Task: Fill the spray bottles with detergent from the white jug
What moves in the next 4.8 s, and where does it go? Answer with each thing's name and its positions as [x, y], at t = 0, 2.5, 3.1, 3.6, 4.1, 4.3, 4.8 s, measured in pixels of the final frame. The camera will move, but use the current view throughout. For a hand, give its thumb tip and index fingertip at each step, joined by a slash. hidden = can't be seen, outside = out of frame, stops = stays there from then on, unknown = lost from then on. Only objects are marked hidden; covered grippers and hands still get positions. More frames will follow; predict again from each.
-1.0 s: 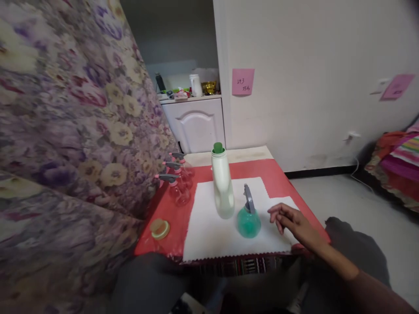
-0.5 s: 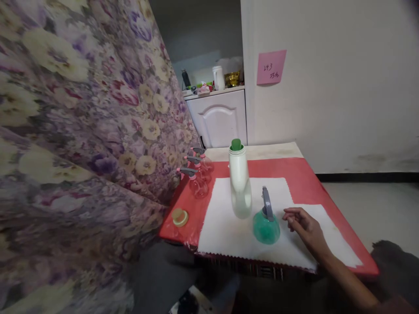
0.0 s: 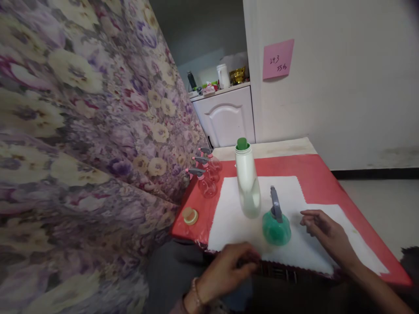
pale yellow jug cap: [190, 215] [188, 216] [182, 221] stops
left hand: [256, 267]/[262, 262] [189, 214]/[184, 209] [183, 218]/[177, 217] unknown
right hand: [306, 221]/[303, 215] [302, 223]/[298, 219] [301, 223]/[297, 220] [299, 224]/[294, 221] [293, 225]/[291, 210] [286, 231]/[285, 209] [285, 237]/[282, 214]

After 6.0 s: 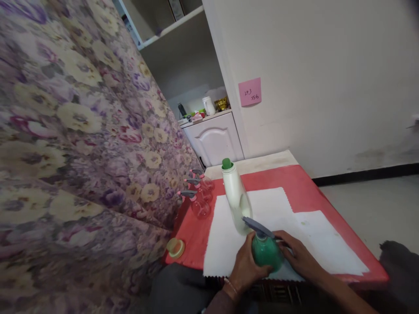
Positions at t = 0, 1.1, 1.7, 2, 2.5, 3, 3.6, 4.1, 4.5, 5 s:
green translucent spray bottle: [266, 251] [198, 227] stops
grey and green spray head with tube: [259, 229] [185, 212] stops
left hand: [271, 272]/[258, 233] [201, 229]/[190, 219] [199, 230]/[189, 225] [200, 236]/[190, 231] [229, 254]/[229, 250] [247, 267]/[252, 266] [247, 267]/[251, 266] [242, 273]/[247, 270] [242, 272]/[241, 274] [243, 272]/[241, 275]
right hand: [279, 244]/[271, 237] [277, 249]/[270, 241] [277, 250]/[270, 242] [275, 254]/[268, 248] [256, 272]/[248, 263] [254, 270]/[250, 268] [254, 273]/[247, 268] [244, 299]/[229, 275] [246, 299]/[233, 274] [249, 302]/[233, 274]

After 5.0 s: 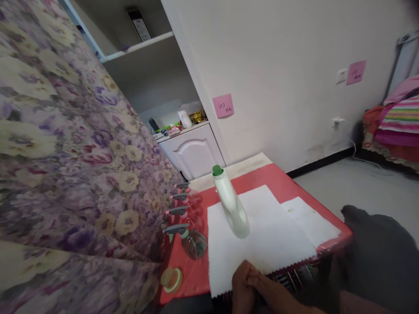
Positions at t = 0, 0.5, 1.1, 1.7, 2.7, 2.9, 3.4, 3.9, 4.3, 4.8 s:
white detergent jug: [231, 202] [231, 202] [231, 202] [231, 202] [231, 202] [231, 202] [231, 202] [231, 202] [230, 202] [241, 190]
left hand: [254, 276]/[253, 281] [254, 275]/[253, 281] [241, 265]/[249, 268] [187, 261]/[222, 268] [210, 251]/[224, 267] [215, 255]/[219, 265] [201, 244]/[181, 244] [201, 241]/[183, 242] [201, 240]/[183, 242] [204, 242]/[184, 242]
right hand: [266, 308]/[244, 285] [264, 309]/[242, 286] [246, 286]/[236, 273] [239, 229]/[241, 269] [232, 238]/[240, 270] [231, 257]/[235, 275] [239, 278]/[238, 278] [241, 249]/[240, 246] [232, 220]/[232, 216] [245, 205]/[247, 200]

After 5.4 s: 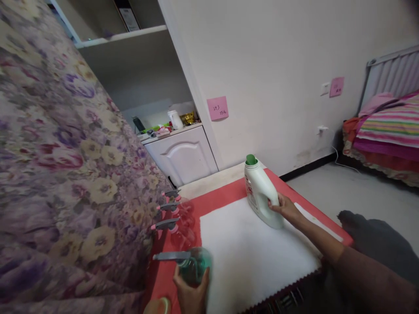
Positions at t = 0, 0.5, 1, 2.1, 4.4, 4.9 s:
green translucent spray bottle: [195, 266] [243, 260] [271, 252] [273, 248] hidden [270, 268]
grey and green spray head with tube: [176, 256] [226, 238] [257, 231] [257, 230] hidden [256, 239]
left hand: [205, 266]/[181, 263] [249, 266]/[223, 249] [274, 262]/[249, 242] [264, 241]/[257, 232] unknown
right hand: [268, 205]/[270, 201] [267, 257]/[258, 235] [272, 271]/[261, 234] [270, 270]/[256, 235] unknown

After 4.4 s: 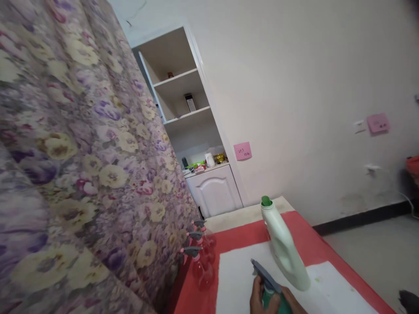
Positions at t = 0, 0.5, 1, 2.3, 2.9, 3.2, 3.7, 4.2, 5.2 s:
green translucent spray bottle: hidden [273, 307] [279, 313] outside outside [282, 312] [281, 311] [280, 308] [276, 304]
grey and green spray head with tube: hidden [264, 278] [264, 277] [246, 286] [228, 303] [227, 303] [227, 298] stops

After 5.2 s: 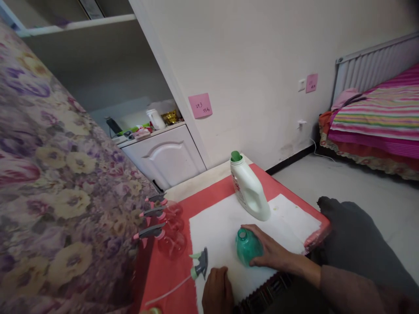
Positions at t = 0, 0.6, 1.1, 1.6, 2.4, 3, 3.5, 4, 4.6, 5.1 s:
green translucent spray bottle: [249, 247] [249, 250] [251, 252] [254, 253] [264, 258] [269, 253] [269, 251] [270, 257] [265, 257] [265, 257]
grey and green spray head with tube: [200, 263] [200, 263] [202, 264] [202, 263] [186, 247] [241, 227] [243, 226] [249, 220] stops
left hand: [222, 277]/[227, 271] [223, 279]/[229, 274] [197, 279]/[199, 266] [193, 281]/[200, 269] [198, 250]/[186, 235] [246, 232]/[240, 226] [248, 234]/[243, 227] [247, 244]/[236, 232] [237, 260]/[228, 251] [198, 278]/[235, 289]
right hand: [253, 268]/[243, 228] [254, 265]/[246, 228] [255, 265]/[246, 229] [255, 265]/[245, 229] [254, 266]/[244, 228] [254, 264]/[244, 228] [254, 264]/[244, 228] [255, 264]/[248, 225] [267, 260]/[261, 241] [248, 233]/[263, 290]

